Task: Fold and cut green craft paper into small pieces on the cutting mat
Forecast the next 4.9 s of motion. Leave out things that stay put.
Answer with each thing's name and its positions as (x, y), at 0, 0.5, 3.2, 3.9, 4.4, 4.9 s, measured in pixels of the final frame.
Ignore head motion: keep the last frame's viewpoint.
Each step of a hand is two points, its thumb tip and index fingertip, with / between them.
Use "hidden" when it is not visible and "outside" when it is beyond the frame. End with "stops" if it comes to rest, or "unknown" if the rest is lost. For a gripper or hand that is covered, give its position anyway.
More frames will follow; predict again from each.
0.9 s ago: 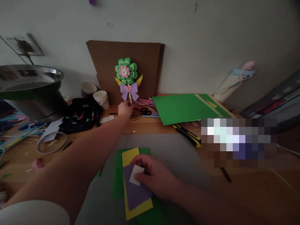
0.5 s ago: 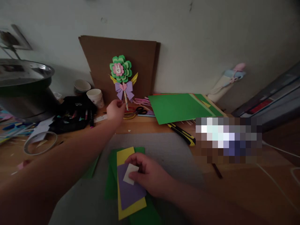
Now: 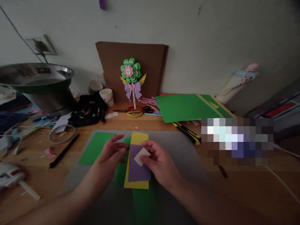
stack of colored craft papers: (139, 164) (132, 183) hidden hidden (70, 160) (65, 160)
left hand: (126, 148)/(123, 137) (130, 170)/(130, 167) unknown
right hand: (140, 157)/(141, 147) (135, 171)/(136, 158) (125, 119)/(127, 120) (135, 133)/(137, 125) (154, 176)/(151, 164) (158, 170)/(156, 165)

